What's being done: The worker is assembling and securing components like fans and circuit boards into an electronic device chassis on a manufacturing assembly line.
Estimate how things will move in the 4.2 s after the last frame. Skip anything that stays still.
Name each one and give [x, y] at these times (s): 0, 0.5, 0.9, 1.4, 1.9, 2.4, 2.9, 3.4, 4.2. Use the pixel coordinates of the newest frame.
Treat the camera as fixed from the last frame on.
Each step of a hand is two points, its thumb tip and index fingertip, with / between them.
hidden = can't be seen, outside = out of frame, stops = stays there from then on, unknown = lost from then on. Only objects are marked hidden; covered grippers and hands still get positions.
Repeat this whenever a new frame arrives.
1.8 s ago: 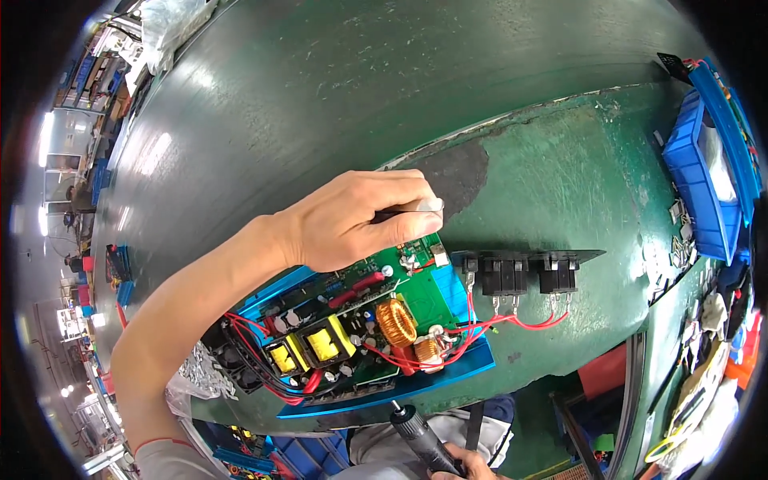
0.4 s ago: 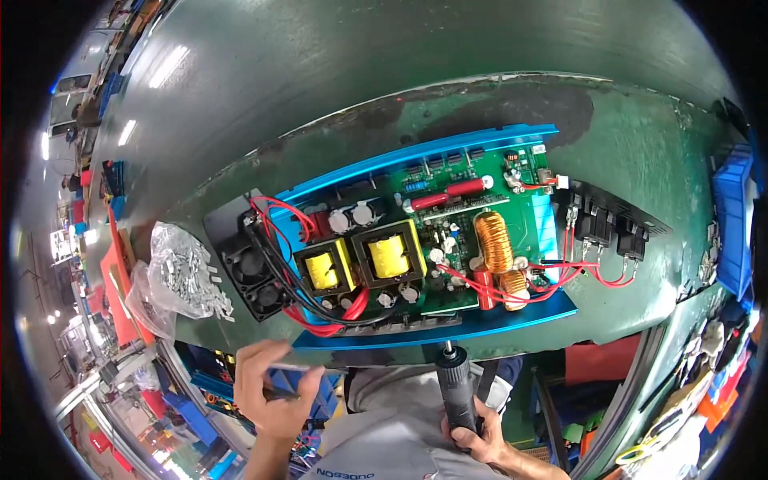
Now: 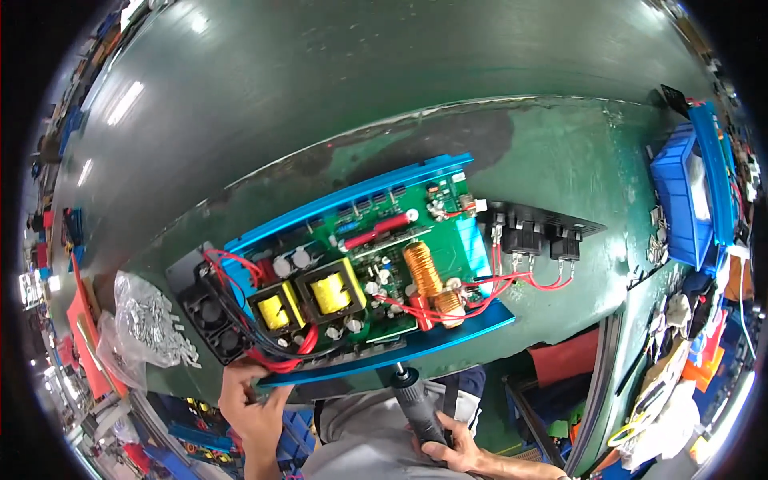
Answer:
blue inverter chassis with circuit board: [366, 278] [355, 278] [356, 267] stops
black electric screwdriver: [419, 410] [408, 410] [406, 410] [401, 416] [422, 414] [429, 413] [587, 320] [608, 236] [451, 388]
metal tweezers: [256, 394] [254, 393] [259, 441] hidden hidden hidden [195, 353] [211, 361] [211, 361]
left hand: [288, 380]/[259, 374] [279, 370]/[258, 373] [286, 403]/[254, 399] [348, 380]/[345, 357] [342, 385]/[357, 345] [354, 371]/[370, 337] [210, 349]/[205, 341] [187, 341]/[169, 332] [158, 304]/[154, 295]
right hand: [414, 449]/[410, 430] [405, 450]/[406, 431] [406, 449]/[407, 431] [416, 448]/[406, 433] [452, 427]/[407, 424] [458, 410]/[395, 436] [574, 352]/[572, 340] [599, 278]/[626, 258] [435, 435]/[445, 405]

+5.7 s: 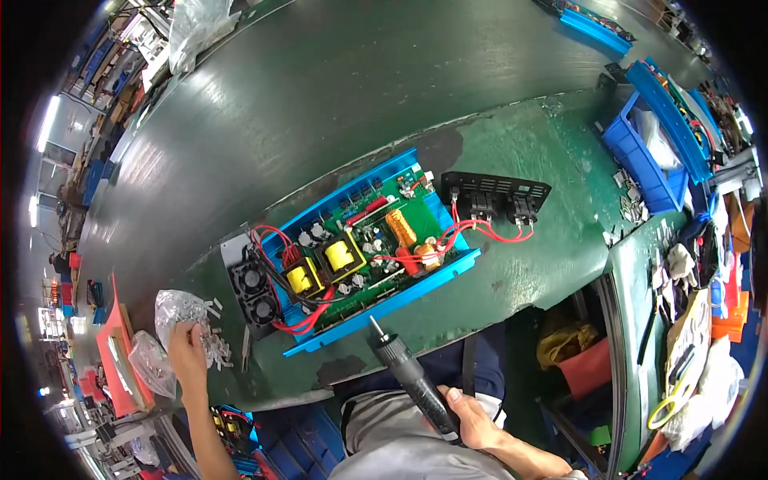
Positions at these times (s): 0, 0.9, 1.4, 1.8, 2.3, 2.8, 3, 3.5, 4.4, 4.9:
black electric screwdriver: [414, 382] [424, 391] [423, 395] [422, 395] [429, 397] [432, 399] [431, 397] [429, 395] [437, 381] [418, 395]
left hand: [190, 328]/[187, 324] [325, 329]/[323, 312] [344, 307]/[342, 290] [345, 314]/[343, 300] [345, 318]/[344, 307] [345, 317]/[349, 307] [345, 317]/[349, 306] [347, 337]/[354, 309] [348, 337]/[356, 298] [347, 339]/[350, 318]
right hand: [450, 389]/[421, 409] [457, 394]/[419, 408] [455, 397]/[417, 413] [457, 395]/[418, 415] [463, 390]/[417, 421] [463, 390]/[414, 433] [465, 388]/[414, 428] [470, 392]/[419, 420] [436, 420]/[450, 391] [446, 397]/[421, 418]

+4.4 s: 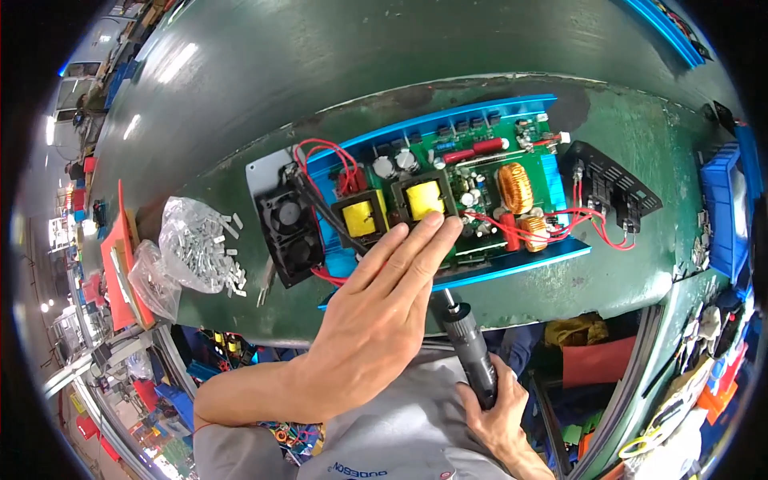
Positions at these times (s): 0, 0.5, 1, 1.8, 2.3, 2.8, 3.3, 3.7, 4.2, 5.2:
black electric screwdriver: [472, 354] [446, 360] [624, 328] [659, 258] [659, 258] [665, 251] [619, 281] [530, 360] [404, 349] [416, 374]
black dual-fan end panel: [287, 220] [287, 220] [304, 219] [365, 193] [364, 156] [302, 189] stops
left hand: [409, 304]/[431, 259] [405, 304]/[417, 280] [324, 256]/[295, 233] [366, 245]/[339, 191] [235, 240]/[221, 224] [238, 235]/[231, 232] [226, 247]/[225, 238] [325, 277]/[329, 266] [328, 266]/[331, 256] [342, 295]/[349, 282]
right hand: [460, 395]/[481, 368] [473, 371]/[440, 383] [594, 360]/[596, 338] [415, 249]/[442, 223] [393, 223]/[416, 234] [640, 281]/[663, 271] [598, 316]/[636, 305] [477, 407]/[489, 384] [427, 390]/[429, 364] [449, 384]/[395, 390]

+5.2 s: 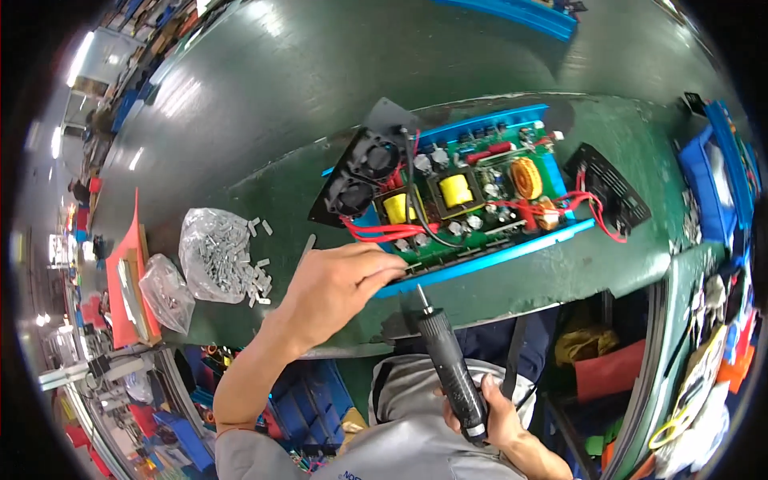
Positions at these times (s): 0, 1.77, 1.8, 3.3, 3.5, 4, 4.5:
black electric screwdriver: [452, 370] [458, 341] [459, 339] [465, 370] [466, 369] [508, 373] [483, 383]
blue inverter chassis with circuit board: [514, 12] [514, 12] [514, 12] [514, 12] [514, 12] [514, 12] [338, 18]
left hand: [387, 277]/[393, 265] [312, 251]/[313, 237] [339, 253]/[342, 239] [416, 275]/[414, 265] [414, 294]/[427, 266] [395, 61]/[391, 78] [344, 36]/[337, 40]
right hand: [488, 372]/[430, 392] [495, 376]/[479, 356] [495, 375]/[478, 355] [505, 373]/[446, 388] [504, 374]/[447, 383] [520, 406]/[514, 378] [504, 404]/[495, 380]

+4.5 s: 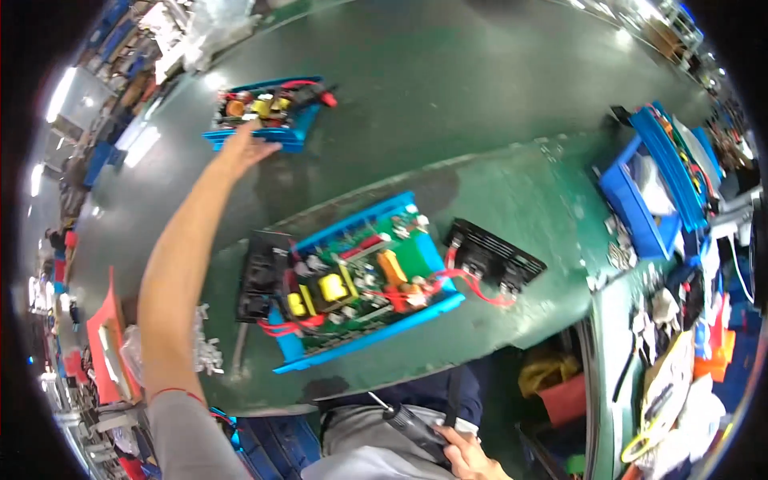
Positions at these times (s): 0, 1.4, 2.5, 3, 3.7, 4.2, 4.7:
blue inverter chassis with circuit board: [354, 286] [358, 280] [390, 272] stops
black electric screwdriver: [418, 432] [507, 371] hidden hidden [535, 304] stops
metal tweezers: [239, 348] [239, 348] [239, 348] [239, 348] [253, 361] [226, 364] [326, 343]
black dual-fan end panel: [263, 278] [263, 300] [453, 315] [464, 237] [492, 254] stops
blue inverter chassis with circuit board: [264, 114] [544, 155] stops
left hand: [270, 132]/[268, 131] [379, 212]/[357, 210] [335, 314]/[376, 323] [332, 333]/[378, 344] [242, 374]/[238, 368] [229, 364]/[231, 359] [337, 350]/[339, 330]
right hand: [436, 450]/[430, 429] [526, 395]/[490, 378] [472, 322]/[477, 277] [518, 287]/[486, 274] [216, 318]/[217, 313] [226, 336]/[213, 319] [415, 363]/[403, 354]

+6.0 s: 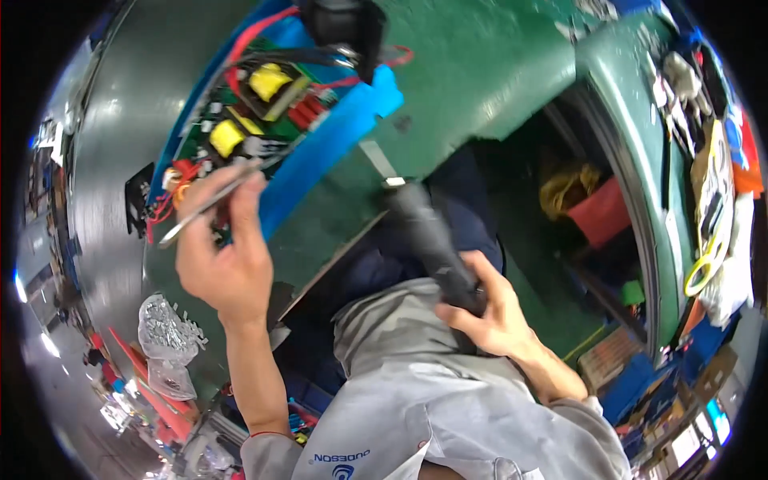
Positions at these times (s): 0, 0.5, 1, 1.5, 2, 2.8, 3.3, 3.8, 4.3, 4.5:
black electric screwdriver: [432, 242] [393, 247] [403, 258] [440, 265] stops
metal tweezers: [218, 197] [206, 210] [231, 221] [251, 223] [255, 232] [244, 228] [249, 228] [246, 223] [242, 223] [248, 228]
left hand: [245, 179]/[232, 171] [234, 185]/[218, 175] [262, 194]/[248, 189] [282, 199]/[256, 185] [279, 203]/[258, 187] [276, 201]/[254, 186] [275, 207]/[253, 190] [281, 199]/[251, 182] [279, 196]/[249, 183] [280, 203]/[257, 192]
right hand: [435, 313]/[445, 262] [444, 286]/[431, 259] [449, 267]/[417, 284] [478, 254]/[420, 307] [472, 264]/[425, 285] [477, 257]/[423, 295] [473, 261]/[425, 287] [473, 264]/[427, 289] stops

